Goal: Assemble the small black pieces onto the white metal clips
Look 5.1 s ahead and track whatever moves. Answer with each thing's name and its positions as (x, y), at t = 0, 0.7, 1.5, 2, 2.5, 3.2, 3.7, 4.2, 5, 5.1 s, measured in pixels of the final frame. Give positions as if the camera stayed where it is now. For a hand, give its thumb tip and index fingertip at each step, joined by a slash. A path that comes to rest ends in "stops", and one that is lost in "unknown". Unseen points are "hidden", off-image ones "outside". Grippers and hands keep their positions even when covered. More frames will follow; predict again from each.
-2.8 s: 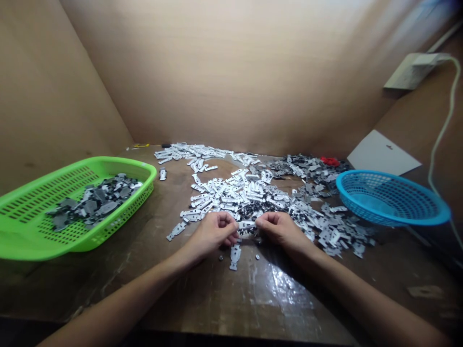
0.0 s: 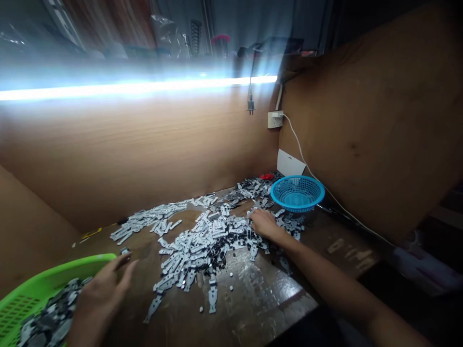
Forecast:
left hand: (133, 262)/(130, 255) (221, 260)/(221, 253) (215, 251)/(215, 259) (212, 252)/(214, 258) (212, 252)/(213, 258) (213, 251)/(214, 258) (214, 252)/(215, 261) stops
right hand: (253, 223)/(252, 222) (230, 253)/(221, 239) (233, 243)/(231, 241) (235, 238)/(234, 239) (233, 247)/(230, 247) (235, 247)/(230, 249) (234, 238)/(232, 238) (229, 251)/(228, 249) stops

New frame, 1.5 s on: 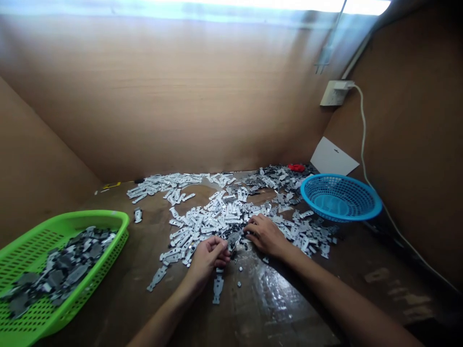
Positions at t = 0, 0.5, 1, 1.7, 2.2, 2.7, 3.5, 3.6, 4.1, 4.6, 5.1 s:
right hand: (248, 235)/(246, 233) (252, 231)/(251, 232) (249, 240)/(244, 239) (251, 241)/(244, 241) (252, 232)/(248, 230) (244, 246)/(243, 243) (244, 248)/(244, 246) (244, 249)/(243, 246) (245, 244)/(242, 243) stops

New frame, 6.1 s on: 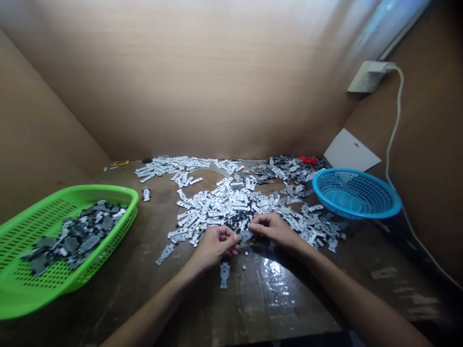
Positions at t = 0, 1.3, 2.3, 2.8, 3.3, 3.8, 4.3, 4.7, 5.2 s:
right hand: (252, 227)/(251, 230) (262, 214)/(258, 212) (250, 235)/(244, 235) (246, 241)/(239, 238) (252, 227)/(247, 225) (287, 205)/(283, 206) (273, 209)/(277, 208) (266, 212)/(265, 211) (267, 209)/(261, 199)

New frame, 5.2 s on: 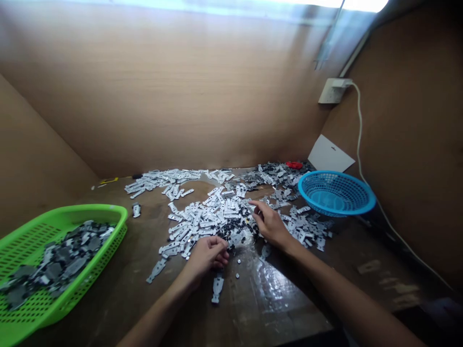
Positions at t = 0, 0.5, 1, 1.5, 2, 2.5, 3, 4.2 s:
left hand: (230, 243)/(227, 250) (229, 242)/(227, 250) (230, 243)/(228, 250) (230, 242)/(227, 251) (228, 242)/(227, 250) (225, 241)/(224, 248) (228, 242)/(226, 240) (190, 223)/(193, 223)
right hand: (255, 215)/(249, 206) (252, 218)/(248, 216) (243, 231)/(244, 232) (241, 232)/(242, 234) (240, 232)/(241, 232) (239, 231)/(244, 240) (239, 230)/(241, 240) (237, 233)/(235, 224)

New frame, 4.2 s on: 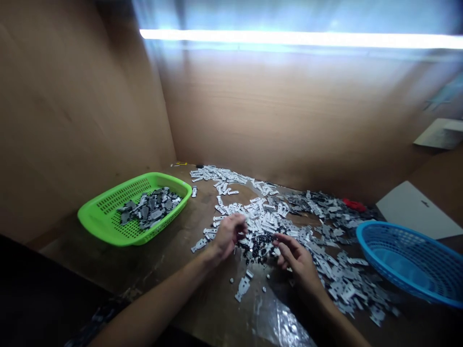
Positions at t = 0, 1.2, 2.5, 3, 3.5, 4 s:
left hand: (242, 216)/(243, 218) (256, 247)/(258, 231) (266, 242)/(261, 242) (266, 246)/(261, 244) (267, 247)/(262, 246) (270, 252)/(265, 250)
right hand: (280, 244)/(277, 236) (314, 242)/(303, 224) (283, 248)/(279, 248) (282, 251)/(277, 249) (285, 248)/(280, 240) (285, 245)/(281, 243)

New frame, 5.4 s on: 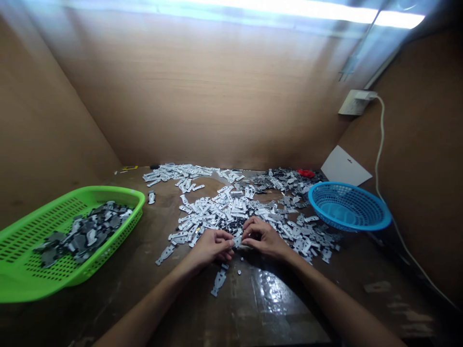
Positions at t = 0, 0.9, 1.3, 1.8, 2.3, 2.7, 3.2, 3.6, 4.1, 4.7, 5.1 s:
grey metal clip: (238, 241) (240, 245) (240, 249) (242, 239) (233, 231) (231, 227) (233, 233) (235, 241) (234, 242) (237, 236) (238, 232)
left hand: (236, 241)/(234, 241) (237, 244)/(238, 243) (237, 246)/(239, 245) (237, 238)/(236, 238) (228, 231)/(226, 237) (226, 228)/(225, 235) (229, 231)/(227, 239) (234, 240)/(233, 247) (234, 239)/(233, 246) (233, 235)/(230, 244) (233, 233)/(229, 240)
right hand: (245, 242)/(244, 240) (246, 237)/(250, 247) (247, 242)/(251, 251) (249, 234)/(251, 243) (249, 231)/(248, 233) (248, 235)/(246, 235) (254, 221)/(252, 220) (243, 238)/(237, 236) (239, 245)/(237, 243) (261, 218)/(257, 216) (275, 215)/(273, 216)

